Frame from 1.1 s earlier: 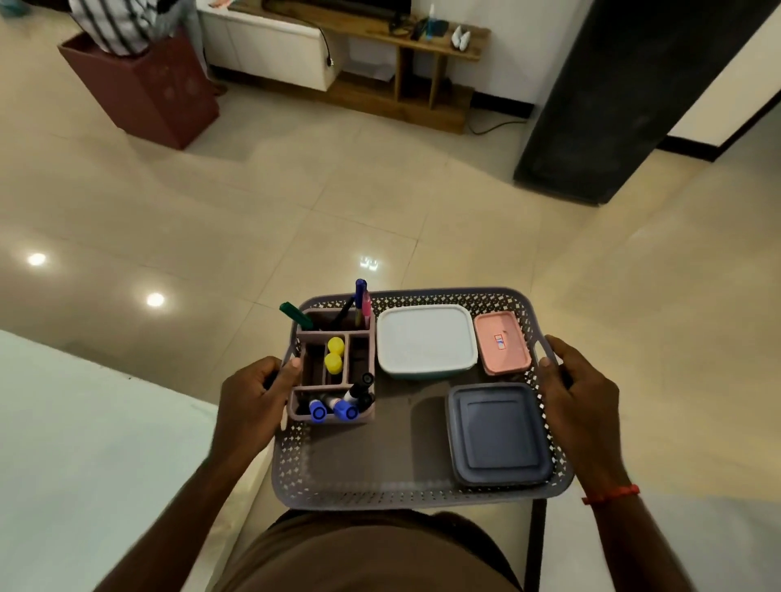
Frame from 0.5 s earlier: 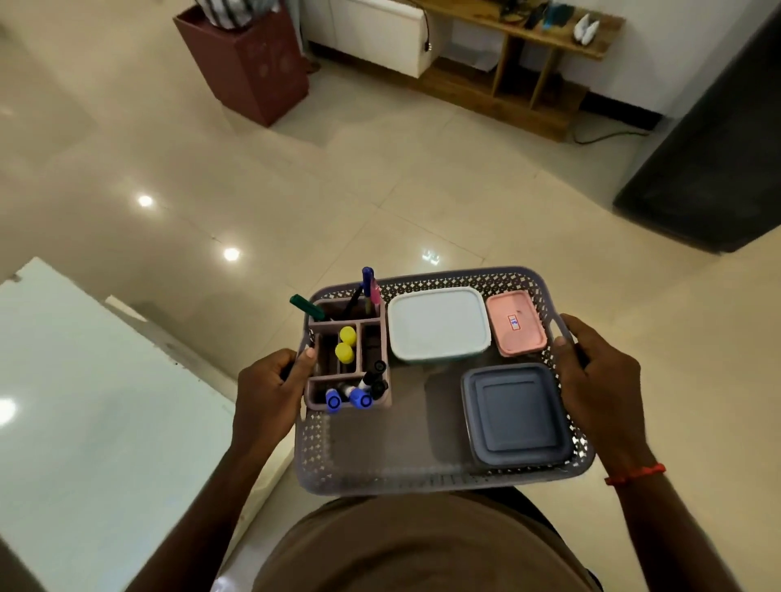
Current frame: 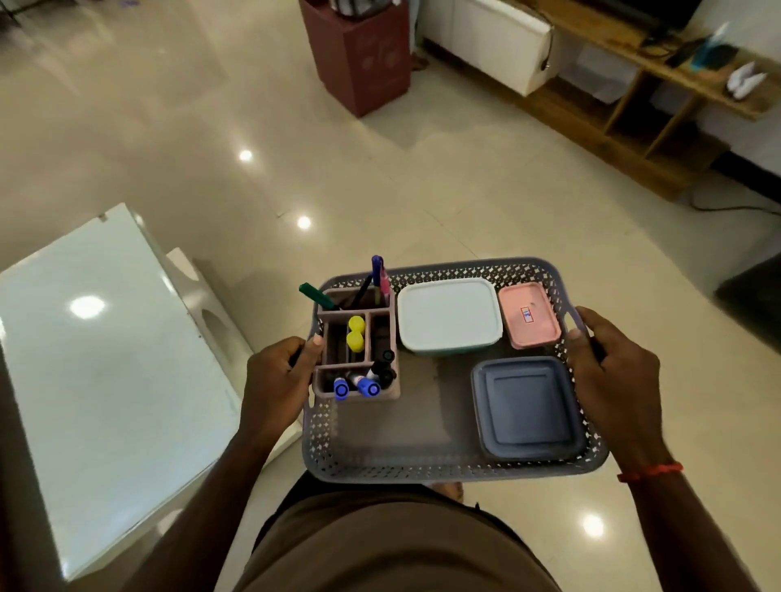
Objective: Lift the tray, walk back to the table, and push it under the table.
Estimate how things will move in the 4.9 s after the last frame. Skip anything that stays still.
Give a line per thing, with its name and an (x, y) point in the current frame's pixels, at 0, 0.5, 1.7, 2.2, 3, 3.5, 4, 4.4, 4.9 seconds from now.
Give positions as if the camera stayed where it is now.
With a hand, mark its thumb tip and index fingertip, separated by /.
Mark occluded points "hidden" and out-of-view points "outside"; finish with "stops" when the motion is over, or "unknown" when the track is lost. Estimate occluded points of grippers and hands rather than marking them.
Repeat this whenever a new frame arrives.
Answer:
gray perforated plastic tray with containers and pen holder: (449, 367) (416, 244) (323, 103) (265, 105) (196, 113) (187, 112) (166, 136) (171, 178) (172, 196)
left hand: (314, 334)/(316, 366) (300, 246)/(311, 273) (246, 158)/(270, 171) (205, 173)/(229, 179) (186, 184)/(213, 186) (197, 170)/(227, 172) (160, 196)/(194, 206) (155, 238)/(200, 253) (175, 267)/(209, 266)
right hand: (576, 329)/(571, 306) (502, 182)/(502, 172) (340, 35)/(331, 36) (265, 36)/(255, 38) (155, 61)/(143, 68) (128, 74)/(120, 85) (113, 92)/(101, 100) (126, 134)/(114, 140) (127, 154)/(109, 160)

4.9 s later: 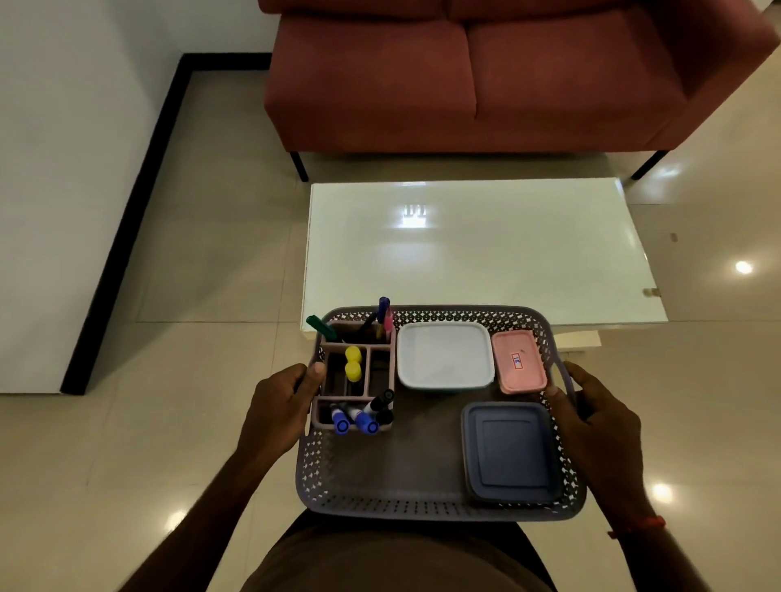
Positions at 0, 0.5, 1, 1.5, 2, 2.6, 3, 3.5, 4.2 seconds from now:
gray perforated plastic tray with containers and pen holder: (438, 410) (427, 408) (415, 404) (403, 402) (401, 375) (399, 348) (399, 348) (398, 341) (398, 336)
left hand: (319, 365)/(315, 399) (331, 380)/(332, 413) (351, 387)/(356, 408) (353, 391)/(356, 403) (358, 366)/(360, 379) (364, 340)/(360, 345) (355, 366)/(362, 370) (362, 348)/(368, 351) (368, 334)/(372, 335)
right hand: (552, 387)/(560, 358) (515, 399)/(509, 391) (475, 404)/(469, 399) (454, 402)/(452, 397) (446, 376)/(445, 372) (440, 353)/(439, 345) (436, 371)/(441, 369) (425, 360)/(430, 358) (426, 338)/(432, 333)

